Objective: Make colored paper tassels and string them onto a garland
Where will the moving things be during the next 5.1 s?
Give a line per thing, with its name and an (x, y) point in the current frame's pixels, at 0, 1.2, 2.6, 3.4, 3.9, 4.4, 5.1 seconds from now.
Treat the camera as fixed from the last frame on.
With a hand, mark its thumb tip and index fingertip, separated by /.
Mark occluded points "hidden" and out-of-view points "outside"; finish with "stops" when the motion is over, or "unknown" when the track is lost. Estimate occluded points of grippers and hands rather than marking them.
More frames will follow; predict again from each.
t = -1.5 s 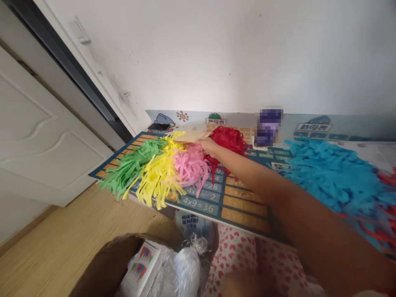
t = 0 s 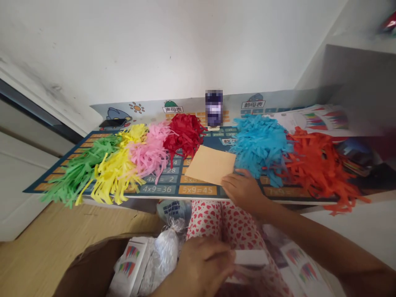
tan glossy paper sheet: (212, 165) (221, 183) (217, 218) (210, 219) (209, 220) (217, 220) (206, 215)
white card packet in clear plastic: (244, 262) (237, 239) (224, 248) (217, 249) (217, 250) (221, 257) (231, 262)
left hand: (233, 267)/(237, 257) (225, 243)/(230, 238) (209, 252)/(216, 244) (201, 252)/(207, 245) (202, 252)/(207, 243) (210, 264)/(215, 249) (217, 266)/(222, 257)
right hand: (226, 189)/(221, 188) (250, 207)/(248, 203) (240, 206)/(236, 202) (229, 196)/(222, 198) (231, 198)/(221, 198) (231, 194)/(231, 191) unknown

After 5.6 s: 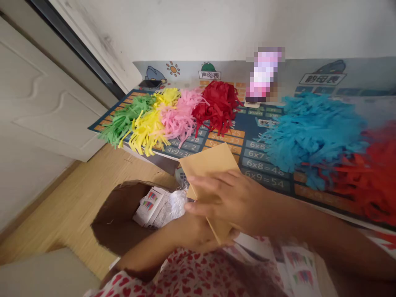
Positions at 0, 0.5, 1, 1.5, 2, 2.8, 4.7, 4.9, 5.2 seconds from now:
tan glossy paper sheet: (212, 177) (250, 183) (247, 205) (229, 203) (228, 198) (227, 196) hidden hidden (236, 196)
white card packet in clear plastic: (249, 246) (235, 243) (234, 238) (229, 231) (223, 224) (222, 225) (223, 233) (224, 231) (229, 232)
left hand: (231, 239)/(236, 235) (221, 242)/(229, 233) (219, 238)/(226, 232) (215, 229)/(224, 221) (208, 220)/(216, 214) (204, 222)/(212, 215) (208, 235)/(215, 225) (209, 232)/(216, 222) (213, 231)/(221, 222)
right hand: (215, 216)/(188, 209) (237, 142)/(241, 147) (234, 188)/(243, 190) (253, 201)/(237, 189) (247, 188)/(244, 181) (249, 171)/(242, 176) unknown

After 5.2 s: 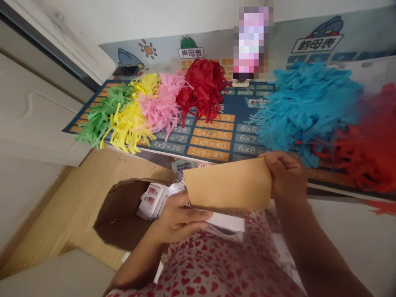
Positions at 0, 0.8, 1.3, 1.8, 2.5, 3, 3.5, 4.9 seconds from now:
tan glossy paper sheet: (228, 186) (232, 202) (237, 214) (283, 161) (231, 159) (234, 157) (234, 157) (234, 184)
white card packet in clear plastic: (222, 224) (228, 232) (226, 248) (230, 266) (226, 225) (235, 213) (237, 210) (234, 231)
left hand: (206, 225)/(213, 215) (212, 239)/(219, 231) (207, 254)/(216, 243) (211, 270)/(219, 261) (205, 227)/(218, 219) (223, 215)/(231, 209) (217, 216)/(224, 209) (213, 237)/(221, 227)
right hand: (264, 155)/(261, 159) (244, 189)/(233, 184) (258, 210)/(255, 195) (271, 212)/(273, 189) (249, 178)/(247, 167) (244, 228)/(242, 216) (275, 208)/(271, 201) (267, 184)/(262, 174)

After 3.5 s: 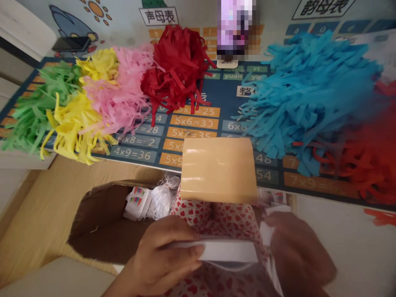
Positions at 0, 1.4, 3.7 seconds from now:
tan glossy paper sheet: (219, 169) (218, 205) (150, 213)
white card packet in clear plastic: (222, 252) (215, 296) outside
left hand: (194, 264)/(203, 252) outside/(197, 296) outside
right hand: (270, 238)/(265, 225) (260, 213)/(255, 196) (143, 200)/(173, 203)

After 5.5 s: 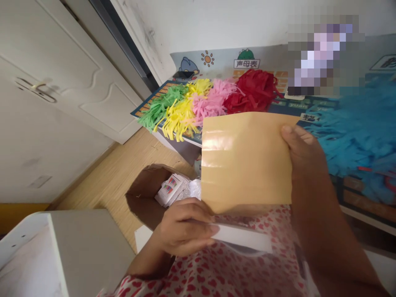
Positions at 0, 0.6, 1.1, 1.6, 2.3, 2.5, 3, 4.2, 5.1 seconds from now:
tan glossy paper sheet: hidden hidden (254, 165) (253, 168) (255, 170) (246, 177) (250, 182) (247, 183) (251, 184)
white card packet in clear plastic: (238, 238) (241, 239) (239, 237) (232, 220) (232, 214) (231, 211) (232, 212) (239, 216) (239, 219)
left hand: (214, 243)/(221, 233) (216, 242)/(222, 232) (215, 240)/(224, 229) (215, 220)/(224, 213) (213, 208)/(220, 202) (214, 205)/(220, 200) (213, 207)/(222, 203) (223, 215)/(232, 210) (222, 220)/(232, 212)

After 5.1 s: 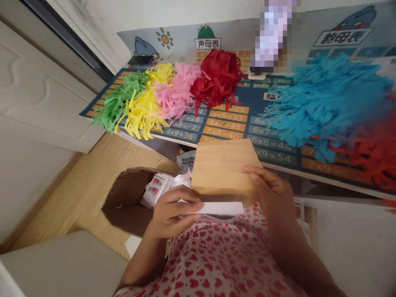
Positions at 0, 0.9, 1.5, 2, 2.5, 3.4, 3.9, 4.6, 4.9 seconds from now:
tan glossy paper sheet: (225, 172) (233, 176) (229, 173) (226, 174) (220, 184) (223, 203) (213, 199) (198, 190) (198, 191)
white card packet in clear plastic: (215, 210) (218, 216) (222, 217) (224, 218) (223, 245) (236, 244) (229, 236) (220, 233) (221, 233)
left hand: (200, 215)/(207, 207) (199, 222)/(206, 212) (204, 223)/(211, 213) (207, 224)/(216, 216) (201, 251)/(208, 240) (214, 248)/(224, 242) (210, 242)/(217, 233) (203, 238)/(206, 229) (204, 238)/(208, 229)
right hand: (250, 173)/(243, 170) (256, 185)/(251, 182) (251, 169)/(247, 166) (242, 161)/(237, 158) (241, 177)/(235, 179) (235, 214)/(226, 193) (221, 192)/(215, 195) (200, 200)/(197, 198) (202, 199)/(198, 200)

